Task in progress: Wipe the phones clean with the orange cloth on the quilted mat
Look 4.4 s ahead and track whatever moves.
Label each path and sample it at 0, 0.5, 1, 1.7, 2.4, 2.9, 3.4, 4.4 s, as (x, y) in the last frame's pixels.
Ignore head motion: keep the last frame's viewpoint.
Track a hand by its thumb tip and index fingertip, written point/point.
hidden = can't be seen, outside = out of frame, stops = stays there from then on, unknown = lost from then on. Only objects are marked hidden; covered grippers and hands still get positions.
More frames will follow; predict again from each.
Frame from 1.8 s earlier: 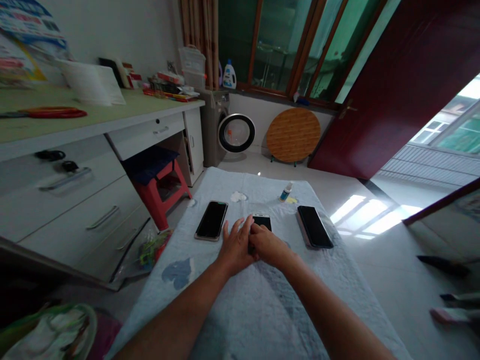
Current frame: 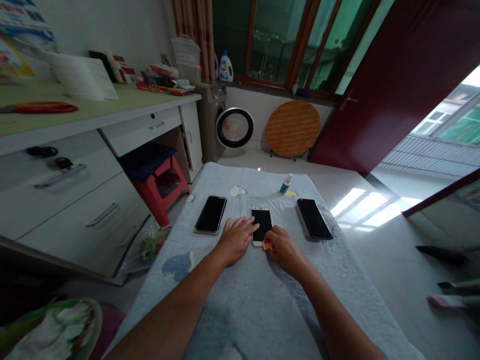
small orange cloth: (268, 245) (255, 247) (276, 245) (269, 236) (269, 215) (272, 234) (264, 208) (251, 206)
left hand: (250, 237)/(260, 226) (248, 237)/(259, 226) (254, 250)/(260, 226) (258, 247)/(257, 225) (261, 246)/(256, 222) (262, 247)/(256, 222) (262, 247)/(257, 222) (259, 246)/(249, 213)
right hand: (270, 246)/(264, 246) (256, 246)/(252, 243) (282, 247)/(275, 247) (274, 237)/(268, 240) (271, 217)/(266, 217) (274, 235)/(269, 237) (268, 206)/(264, 207) (251, 206)/(251, 208)

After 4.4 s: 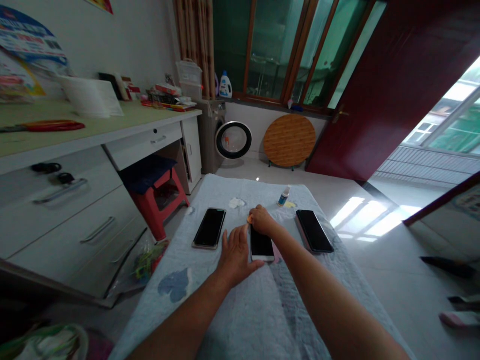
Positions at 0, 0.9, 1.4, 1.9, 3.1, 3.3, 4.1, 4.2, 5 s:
white smartphone: (262, 242) (261, 231) (261, 238) (261, 236) (262, 239) (262, 240) (261, 236) stops
small orange cloth: (251, 218) (260, 241) (267, 259) (260, 263) (270, 217) (274, 229) (277, 242) (275, 241) (271, 242)
left hand: (260, 261)/(249, 226) (253, 257)/(249, 222) (248, 249)/(258, 239) (256, 256)/(259, 239) (256, 261)/(259, 239) (257, 263)/(259, 239) (263, 263)/(259, 237) (264, 260)/(261, 237) (262, 253)/(258, 236)
right hand: (251, 218)/(250, 220) (252, 257)/(249, 262) (268, 260)/(262, 255) (261, 260)/(258, 259) (269, 219)/(266, 218) (274, 230)/(270, 228) (274, 238)/(270, 237) (273, 237)/(270, 235) (270, 241)/(266, 237)

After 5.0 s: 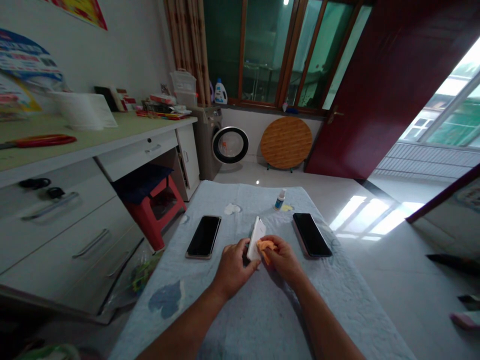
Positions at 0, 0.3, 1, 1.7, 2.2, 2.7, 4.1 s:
small orange cloth: (265, 248) (268, 244) (259, 250) (262, 247) (255, 263) (262, 254) (266, 267)
left hand: (257, 260)/(253, 243) (250, 258)/(244, 248) (260, 270)/(245, 248) (261, 271)/(252, 247) stops
right hand: (264, 248)/(261, 243) (268, 245)/(268, 245) (264, 253)/(257, 249) (266, 248)/(259, 244) (257, 261)/(252, 266) (264, 254)/(259, 254) (270, 266)/(264, 269)

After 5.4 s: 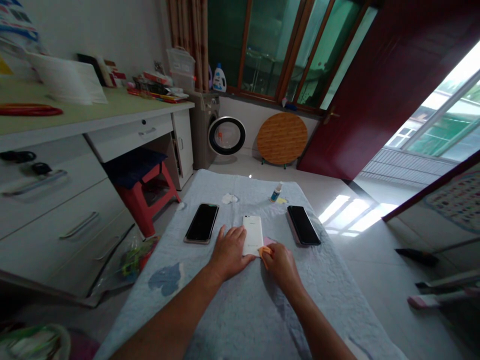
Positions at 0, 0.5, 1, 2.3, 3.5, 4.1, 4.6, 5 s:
small orange cloth: (265, 251) (262, 224) (248, 213) (249, 234) (260, 218) (243, 215) (250, 216) (259, 224)
right hand: (265, 249)/(263, 255) (263, 225)/(261, 225) (253, 214)/(248, 213) (249, 238)/(245, 238) (262, 216)/(258, 217) (245, 214)/(241, 215) (252, 214)/(248, 215) (261, 225)/(255, 226)

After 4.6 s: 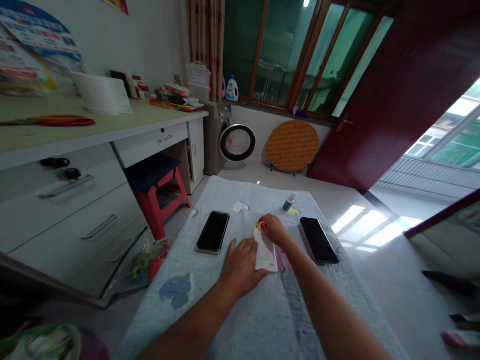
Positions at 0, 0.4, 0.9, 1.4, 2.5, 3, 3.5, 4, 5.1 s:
white smartphone: (265, 249) (264, 248) (264, 249) (264, 254) (262, 238) (264, 253) stops
small orange cloth: (261, 226) (270, 236) (265, 230) (253, 226) (252, 247) (249, 225) (256, 223) (250, 223) (255, 226)
left hand: (267, 270)/(260, 244) (267, 270)/(261, 245) (267, 270)/(261, 245) (266, 269)/(259, 241) (262, 265)/(247, 227) (267, 270)/(260, 242) (268, 270)/(263, 248) stops
right hand: (264, 224)/(259, 225) (273, 237)/(267, 238) (266, 229)/(261, 230) (255, 225)/(247, 220) (254, 247)/(250, 252) (251, 226)/(249, 230) (257, 222)/(255, 224) (251, 223)/(251, 223) (256, 226)/(255, 227)

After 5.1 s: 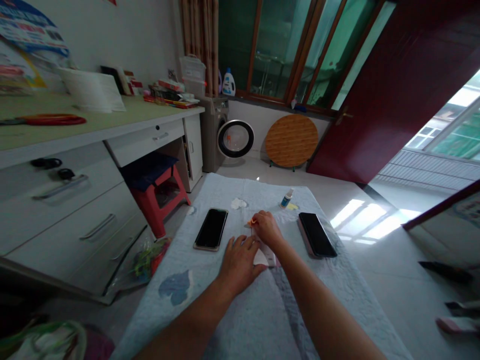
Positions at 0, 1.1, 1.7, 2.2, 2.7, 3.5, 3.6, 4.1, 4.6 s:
white smartphone: (263, 250) (260, 247) (262, 246) (263, 244) (263, 242) (262, 239) (263, 238) (263, 240) (263, 247)
small orange cloth: (253, 222) (261, 239) (262, 231) (262, 220) (270, 243) (261, 268) (256, 267) (261, 263) (261, 229)
left hand: (265, 265)/(262, 246) (264, 264)/(261, 239) (265, 267)/(261, 244) (265, 266)/(261, 244) (265, 265)/(261, 245) (255, 253)/(260, 243) (255, 252)/(261, 244) (254, 252)/(260, 244) (261, 269)/(259, 238)
right hand: (254, 222)/(253, 223) (263, 238)/(258, 242) (263, 232)/(259, 234) (264, 220)/(261, 223) (275, 244)/(270, 246) (265, 263)/(260, 266) (261, 263)/(256, 264) (264, 263)/(260, 268) (263, 230)/(260, 227)

